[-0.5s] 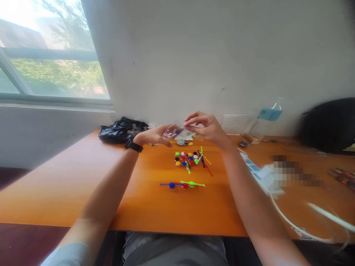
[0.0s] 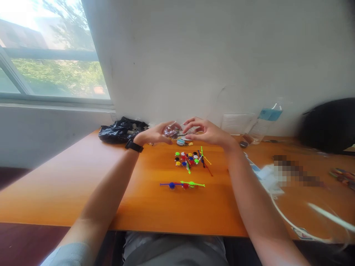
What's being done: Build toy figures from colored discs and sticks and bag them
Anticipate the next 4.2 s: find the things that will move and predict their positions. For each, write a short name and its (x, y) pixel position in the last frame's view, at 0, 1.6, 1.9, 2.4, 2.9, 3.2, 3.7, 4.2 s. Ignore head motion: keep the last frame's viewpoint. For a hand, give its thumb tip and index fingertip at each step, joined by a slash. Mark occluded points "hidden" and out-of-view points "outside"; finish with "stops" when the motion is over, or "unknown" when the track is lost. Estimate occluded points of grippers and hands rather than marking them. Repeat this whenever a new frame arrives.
clear plastic bag of toy figures: (174, 132) (158, 156) (159, 156) (167, 163) (173, 172) (175, 174) (176, 171) (173, 162)
black disc-and-stick figure: (171, 133) (155, 159) (157, 159) (162, 162) (166, 170) (167, 173) (168, 172) (165, 163)
blue disc-and-stick figure: (171, 185) (171, 185) (169, 188) (182, 163) (189, 148) (185, 152) (181, 160) (176, 168)
left hand: (175, 144)/(183, 131) (165, 166)/(163, 158) (167, 167)/(165, 159) (171, 168)/(171, 160) (175, 180)/(176, 171) (175, 185)/(177, 172) (176, 184)/(179, 171) (174, 172)/(176, 161)
right hand: (186, 135)/(184, 135) (170, 187)/(172, 184) (163, 189)/(164, 191) (184, 155)/(186, 151) (198, 143)/(199, 141) (195, 145)/(194, 144) (188, 151)/(187, 150) (191, 149)/(189, 148)

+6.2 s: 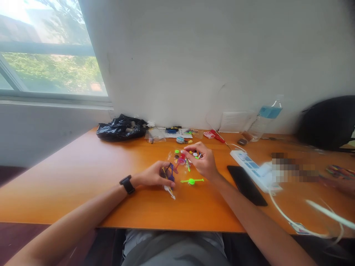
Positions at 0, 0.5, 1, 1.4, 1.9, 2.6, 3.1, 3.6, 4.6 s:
clear plastic bag of toy figures: (175, 174) (170, 161) (166, 163) (168, 165) (172, 173) (174, 174) (174, 175) (175, 174) (171, 160)
blue disc-and-stick figure: (171, 177) (169, 166) (166, 167) (166, 169) (168, 176) (169, 177) (170, 177) (170, 177) hidden
red disc-and-stick figure: (181, 160) (176, 167) (173, 169) (173, 170) (174, 178) (176, 180) (176, 181) (177, 181) (175, 168)
green disc-and-stick figure: (191, 181) (191, 181) (187, 179) (186, 163) (192, 148) (183, 158) (181, 161) (183, 156) (171, 161)
left hand: (176, 186)/(176, 174) (174, 171)/(173, 162) (173, 174)/(172, 165) (172, 175)/(174, 166) (173, 181)/(176, 170) (175, 185)/(179, 173) (177, 186)/(179, 177) (176, 188)/(180, 174) (175, 173)/(174, 160)
right hand: (185, 151)/(184, 149) (189, 147)/(189, 149) (186, 184)/(188, 183) (187, 154)/(182, 162) (189, 149)/(191, 147) (184, 154)/(184, 155) (186, 155)/(181, 153) (189, 150)/(187, 146) (191, 147)/(186, 143)

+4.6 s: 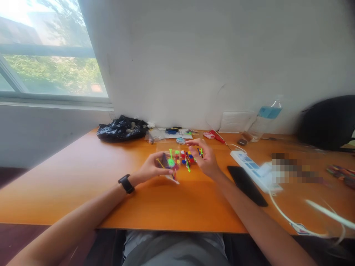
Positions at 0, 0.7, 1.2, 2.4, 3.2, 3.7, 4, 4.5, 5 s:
clear plastic bag of toy figures: (171, 161) (173, 162) (173, 172) (184, 162) (175, 185) (174, 180) (174, 181) (175, 182) (173, 185)
black disc-and-stick figure: hidden hidden hidden (176, 164) (166, 190) (165, 186) (165, 186) (166, 188) (164, 189)
blue disc-and-stick figure: hidden hidden hidden (186, 168) (177, 192) (177, 188) (176, 188) (177, 189) (175, 192)
red disc-and-stick figure: (175, 169) (175, 169) (179, 176) (190, 161) hidden hidden hidden hidden hidden
green disc-and-stick figure: (171, 162) (166, 164) (172, 170) (183, 161) (172, 185) (172, 180) (171, 181) (173, 182) (171, 184)
left hand: (175, 174)/(174, 161) (176, 175)/(175, 168) (176, 170)/(176, 168) (175, 176)/(168, 178) (171, 164)/(170, 163) (168, 160)/(168, 160) (167, 159)/(168, 160) (170, 161)/(169, 158) (172, 163)/(170, 163)
right hand: (191, 147)/(186, 144) (194, 146)/(187, 146) (178, 158)/(181, 150) (192, 144)/(193, 146) (177, 162)/(178, 160) (181, 158)/(180, 160) (182, 159)/(179, 161) (179, 159)/(178, 158) (175, 162)/(176, 166)

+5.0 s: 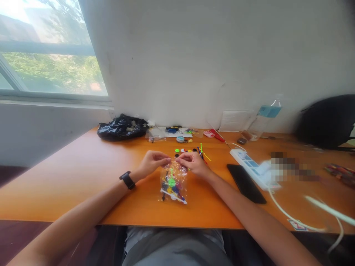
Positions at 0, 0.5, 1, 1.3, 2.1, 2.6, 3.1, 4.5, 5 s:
clear plastic bag of toy figures: (174, 183) (176, 180) (175, 182) (175, 183) (175, 183) (176, 179) (171, 180) (173, 177) (174, 172)
green disc-and-stick figure: (171, 182) (173, 179) (172, 181) (173, 182) (173, 182) (173, 177) (170, 178) (171, 174) (172, 171)

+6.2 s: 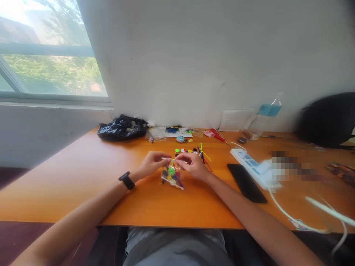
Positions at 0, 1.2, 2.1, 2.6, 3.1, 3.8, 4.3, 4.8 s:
clear plastic bag of toy figures: (172, 175) (174, 178) (175, 180) (179, 160) (194, 135) (186, 130) stops
green disc-and-stick figure: (171, 171) (173, 175) (173, 177) (178, 157) (193, 131) (190, 131) stops
red stick: (209, 167) (209, 167) (209, 167) (209, 167) (209, 167) (209, 167) (196, 154) (190, 156)
left hand: (172, 161)/(171, 161) (171, 163)/(168, 167) (172, 163)/(167, 167) (162, 148)/(164, 158) (164, 151)/(165, 160) (162, 156)/(163, 150) (145, 143)/(148, 134) (147, 132)/(147, 135)
right hand: (175, 161)/(175, 164) (179, 163)/(180, 167) (179, 166)/(179, 169) (185, 152)/(184, 152) (197, 130)/(201, 132) (193, 141)/(193, 139) (196, 155)/(194, 154) (194, 159)/(192, 158)

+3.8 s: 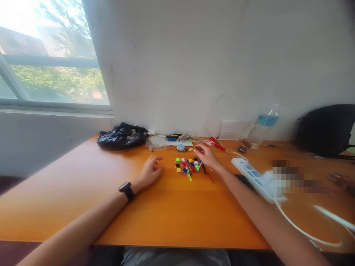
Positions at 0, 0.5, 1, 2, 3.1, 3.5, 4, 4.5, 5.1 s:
red stick: (210, 176) (197, 164) (190, 166) (188, 166) (187, 163) (187, 163) (189, 163) (189, 165) (186, 163)
red disc: (184, 164) (184, 164) (184, 164) (184, 164) hidden hidden (184, 163) (182, 180) (181, 182)
left hand: (162, 166)/(163, 160) (145, 151)/(148, 142) (148, 140)/(148, 143) (173, 161)/(175, 159) (184, 165)/(183, 165) (185, 165)/(185, 165) (185, 164)/(187, 163) (182, 180)/(183, 181) (177, 170)/(172, 169)
right hand: (193, 150)/(194, 148) (197, 165)/(195, 164) (195, 169)/(193, 168) (192, 172)/(192, 173) (191, 171)/(194, 175) (192, 171)/(194, 175) (191, 172)/(194, 177) (192, 171)/(194, 175) (193, 166)/(196, 170)

